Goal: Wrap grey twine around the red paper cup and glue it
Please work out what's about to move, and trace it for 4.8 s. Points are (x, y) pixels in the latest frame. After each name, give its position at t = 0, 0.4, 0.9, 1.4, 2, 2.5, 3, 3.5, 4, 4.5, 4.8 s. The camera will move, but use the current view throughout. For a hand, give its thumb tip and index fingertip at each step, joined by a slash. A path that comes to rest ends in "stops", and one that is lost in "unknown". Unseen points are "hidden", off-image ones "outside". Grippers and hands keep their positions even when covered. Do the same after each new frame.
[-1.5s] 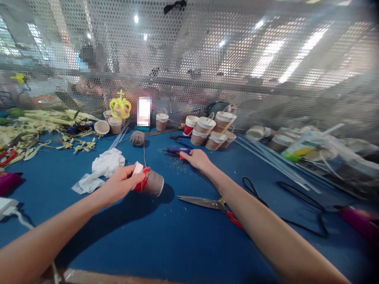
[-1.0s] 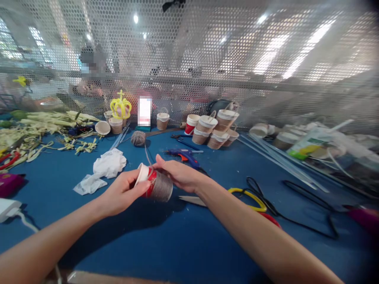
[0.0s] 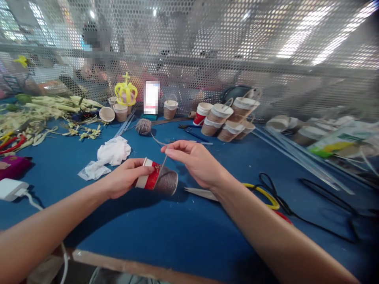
red paper cup wrapped in grey twine: (158, 178) (160, 180) (161, 179) (162, 177) (156, 169) (153, 161) (151, 161) (154, 160) (155, 176) (156, 175) (155, 178)
left hand: (157, 168)/(157, 170) (159, 172)/(163, 171) (157, 174)/(164, 172) (157, 175)/(164, 171) (150, 160)/(155, 160) (152, 165)/(154, 157) (153, 165)/(153, 158) (152, 159)/(155, 157) (158, 169)/(156, 170) (155, 168)/(155, 172) (157, 169)/(155, 175)
right hand: (165, 150)/(166, 153) (164, 152)/(164, 155) (162, 158)/(162, 160) (162, 158)/(162, 162) (166, 146)/(162, 159) (159, 158)/(158, 152) (157, 162)/(158, 153) (157, 166)/(159, 149) (159, 190)/(157, 165) (158, 188)/(157, 163) (157, 192)/(153, 168)

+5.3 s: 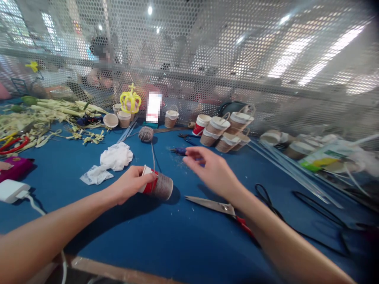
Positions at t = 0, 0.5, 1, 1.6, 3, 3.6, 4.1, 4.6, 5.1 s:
blue hot glue gun: (189, 153) (193, 151) (200, 182) (191, 198) (190, 200) (195, 192) (198, 184) (198, 179) (197, 186)
left hand: (159, 174)/(159, 180) (157, 170)/(157, 178) (154, 170)/(152, 177) (156, 169)/(155, 179) (155, 170)/(155, 178) (156, 173)/(156, 181) (156, 173)/(156, 184) (156, 173)/(154, 185) (155, 173)/(157, 183)
right hand: (185, 157)/(184, 150) (193, 158)/(194, 155) (189, 193)/(190, 197) (187, 203)/(183, 202) (189, 204)/(182, 202) (190, 200)/(188, 199) (191, 190)/(197, 202) (188, 188)/(201, 201) (189, 194)/(194, 202)

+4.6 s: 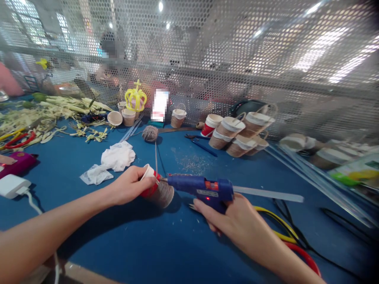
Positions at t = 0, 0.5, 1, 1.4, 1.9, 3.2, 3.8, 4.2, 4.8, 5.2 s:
blue hot glue gun: (205, 189) (204, 197) (195, 216) (190, 222) (198, 211) (198, 211) (204, 195) (201, 188) (204, 196) (195, 213)
right hand: (193, 198)/(207, 215) (194, 205)/(199, 215) (195, 219)/(189, 222) (194, 224)/(186, 221) (194, 213)/(191, 217) (195, 214)/(193, 219) (197, 202)/(197, 209) (191, 196)/(205, 213) (194, 206)/(200, 218) (192, 221)/(189, 222)

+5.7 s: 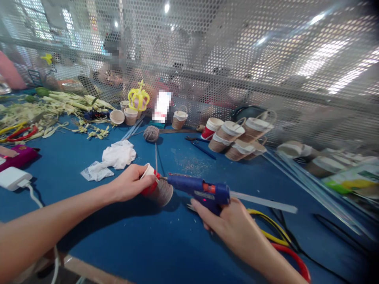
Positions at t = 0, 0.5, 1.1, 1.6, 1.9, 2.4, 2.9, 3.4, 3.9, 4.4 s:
red paper cup wrapped in grey twine: (156, 185) (156, 186) (157, 188) (160, 190) (160, 191) (158, 187) (156, 189) (159, 192) stops
blue hot glue gun: (202, 190) (200, 173) (191, 155) (195, 161) stops
left hand: (156, 176)/(154, 188) (156, 178)/(152, 189) (158, 180)/(155, 190) (158, 183)/(149, 191) (157, 185)/(149, 192) (160, 175)/(155, 183) (159, 174)/(156, 179) (159, 178)/(158, 184) (159, 181)/(158, 187) (159, 182)/(158, 189)
right hand: (192, 198)/(197, 209) (190, 185)/(195, 192) (191, 156)/(190, 158) (157, 166)/(155, 169) (159, 163)/(157, 173) (164, 161)/(165, 162) (165, 159)/(167, 160) (164, 160)/(166, 162) (162, 165)/(162, 166) (159, 168)/(160, 169)

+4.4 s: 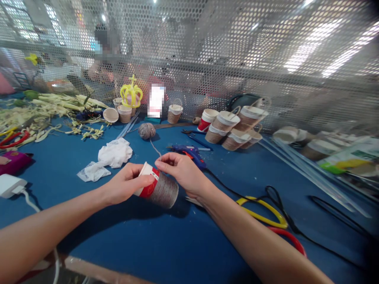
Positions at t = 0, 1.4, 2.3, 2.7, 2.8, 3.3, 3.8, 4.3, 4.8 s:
red paper cup wrapped in grey twine: (158, 187) (151, 169) (154, 176) (154, 181) (154, 181) (155, 181) (155, 180) (158, 179) (154, 184)
left hand: (155, 178)/(155, 185) (153, 169)/(158, 164) (157, 172)/(157, 172) (158, 171)/(159, 177) (158, 170)/(158, 176) (160, 179)/(160, 178) (160, 187)/(160, 180) (159, 194)/(159, 188) (157, 170)/(155, 178)
right hand: (155, 164)/(156, 164) (158, 158)/(156, 161) (162, 185)/(166, 166) (161, 194)/(166, 173) (161, 193)/(166, 173) (162, 195)/(167, 174) (161, 194)/(167, 175) (161, 194)/(166, 169) (159, 198)/(162, 173)

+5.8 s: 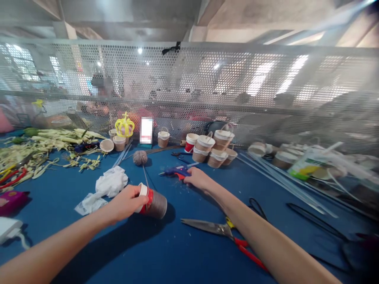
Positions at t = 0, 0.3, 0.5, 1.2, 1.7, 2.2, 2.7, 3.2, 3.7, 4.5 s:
red paper cup wrapped in grey twine: (152, 202) (153, 201) (153, 202) (144, 203) (144, 204) (143, 203) (143, 204) (144, 205) (146, 206) (146, 202)
blue hot glue gun: (180, 171) (195, 165) (189, 186) (180, 209) (177, 218) (176, 220) (177, 220) (179, 215) (181, 209) (182, 208)
left hand: (151, 198)/(154, 205) (152, 196)/(155, 205) (151, 195)/(154, 204) (143, 194)/(148, 199) (144, 194)/(146, 200) (144, 194)/(144, 199) (145, 194)/(146, 200) (145, 196)/(154, 202) (147, 197)/(156, 202) (145, 197)/(157, 204)
right hand: (180, 174)/(180, 172) (185, 176)/(189, 182) (180, 197)/(180, 197) (176, 217)/(179, 223) (174, 225)/(181, 231) (176, 230)/(176, 234) (177, 227)/(177, 231) (175, 222)/(179, 228) (176, 217)/(182, 226) (181, 211)/(177, 220)

